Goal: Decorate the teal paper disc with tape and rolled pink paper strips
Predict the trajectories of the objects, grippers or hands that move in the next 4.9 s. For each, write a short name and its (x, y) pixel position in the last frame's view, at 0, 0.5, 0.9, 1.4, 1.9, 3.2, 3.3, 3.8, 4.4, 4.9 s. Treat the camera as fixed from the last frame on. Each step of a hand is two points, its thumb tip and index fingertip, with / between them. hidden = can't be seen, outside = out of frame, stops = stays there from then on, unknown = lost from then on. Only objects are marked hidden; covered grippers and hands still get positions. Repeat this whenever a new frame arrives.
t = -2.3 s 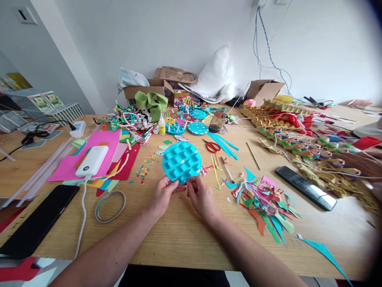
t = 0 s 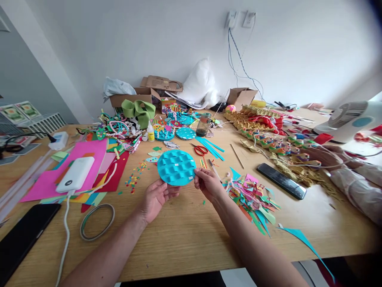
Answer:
teal woven paper disc: (177, 167) (167, 168) (161, 167) (164, 168) stops
right hand: (194, 169)/(197, 175) (183, 176)/(184, 183) (178, 181)/(177, 190) (173, 188)/(167, 196) (174, 190)/(169, 196) (174, 187)/(171, 196) (173, 187)/(170, 195) (173, 188)/(171, 197) stops

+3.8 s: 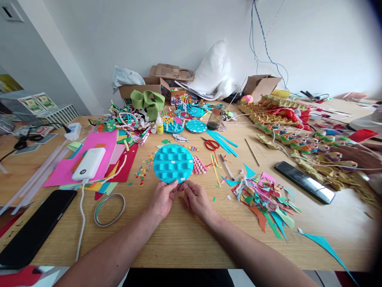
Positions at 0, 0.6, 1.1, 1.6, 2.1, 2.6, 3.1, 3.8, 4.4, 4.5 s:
right hand: (183, 183)/(180, 191) (183, 184)/(180, 193) (184, 184)/(181, 193) (184, 184)/(180, 192) (184, 185)/(179, 193) (184, 184)/(180, 192) (184, 184)/(182, 194) (184, 184)/(182, 193) (186, 179)/(184, 184) (187, 179)/(185, 185)

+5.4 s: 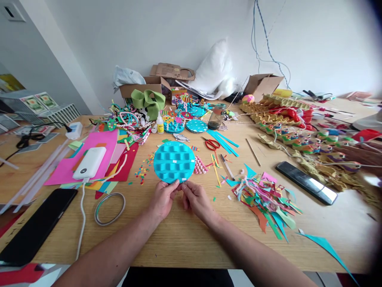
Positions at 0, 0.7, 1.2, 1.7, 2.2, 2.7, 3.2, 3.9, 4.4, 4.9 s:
left hand: (183, 180)/(182, 179) (184, 181)/(181, 179) (183, 181)/(180, 179) (182, 180)/(180, 179) (181, 180)/(180, 177) (181, 178)/(181, 175) (183, 181)/(183, 176) (178, 178)/(178, 171) (178, 179)/(178, 174) (182, 182)/(183, 178)
right hand: (181, 184)/(180, 193) (182, 184)/(180, 193) (182, 183)/(181, 192) (182, 182)/(180, 191) (183, 181)/(180, 189) (187, 180)/(186, 184) (187, 182)/(187, 183) (227, 191)/(231, 205) (239, 198)/(236, 207) (229, 180)/(230, 188)

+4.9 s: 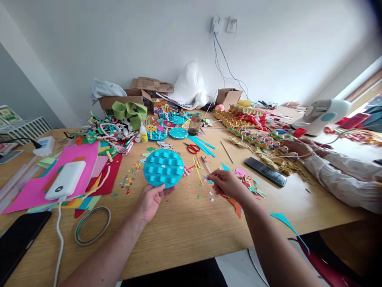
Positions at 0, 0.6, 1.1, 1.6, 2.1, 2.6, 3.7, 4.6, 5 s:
teal woven paper disc: (164, 169) (174, 176) (164, 164) (159, 164) (164, 164) (165, 166) (166, 166) (166, 167) (168, 168)
left hand: (167, 184)/(168, 181) (167, 186)/(172, 186) (166, 181)/(170, 177) (161, 178)/(160, 175) (163, 180)/(164, 177) (165, 180)/(165, 177) (166, 181)/(165, 179) (165, 181)/(166, 179) (168, 183)/(167, 182)
right hand: (207, 177)/(209, 184) (192, 168)/(195, 175) (179, 170)/(182, 179) (176, 174)/(174, 181) (168, 186)/(166, 191) (168, 186)/(167, 195) (169, 187)/(167, 194) (168, 186)/(168, 194) (167, 184)/(168, 193)

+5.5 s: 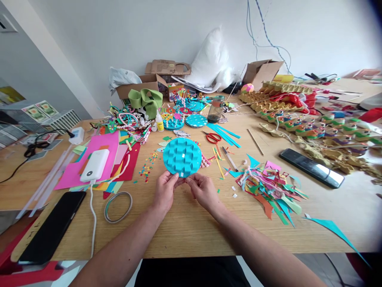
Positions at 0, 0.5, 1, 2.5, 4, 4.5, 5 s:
right hand: (186, 178)/(189, 188) (186, 179)/(187, 187) (185, 177)/(186, 187) (187, 178)/(188, 184) (189, 177)/(189, 182) (189, 176)/(189, 181) (207, 171)/(207, 176)

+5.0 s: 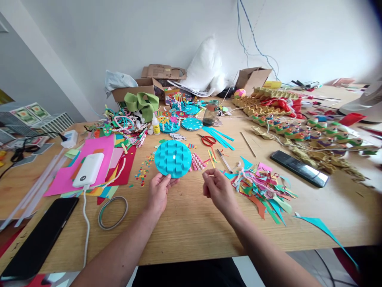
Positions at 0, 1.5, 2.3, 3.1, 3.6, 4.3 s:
teal woven paper disc: (173, 159) (180, 161) (188, 169) (187, 179) (187, 189) (187, 197)
left hand: (174, 173)/(173, 170) (176, 175)/(177, 172) (179, 180)/(180, 180) (177, 179)/(179, 172) (176, 179)/(180, 174) (181, 185)/(181, 179)
right hand: (203, 174)/(203, 178) (210, 150)/(206, 154) (209, 157)/(206, 162) (203, 162)/(201, 167) (200, 166)/(198, 173) (196, 171)/(195, 178)

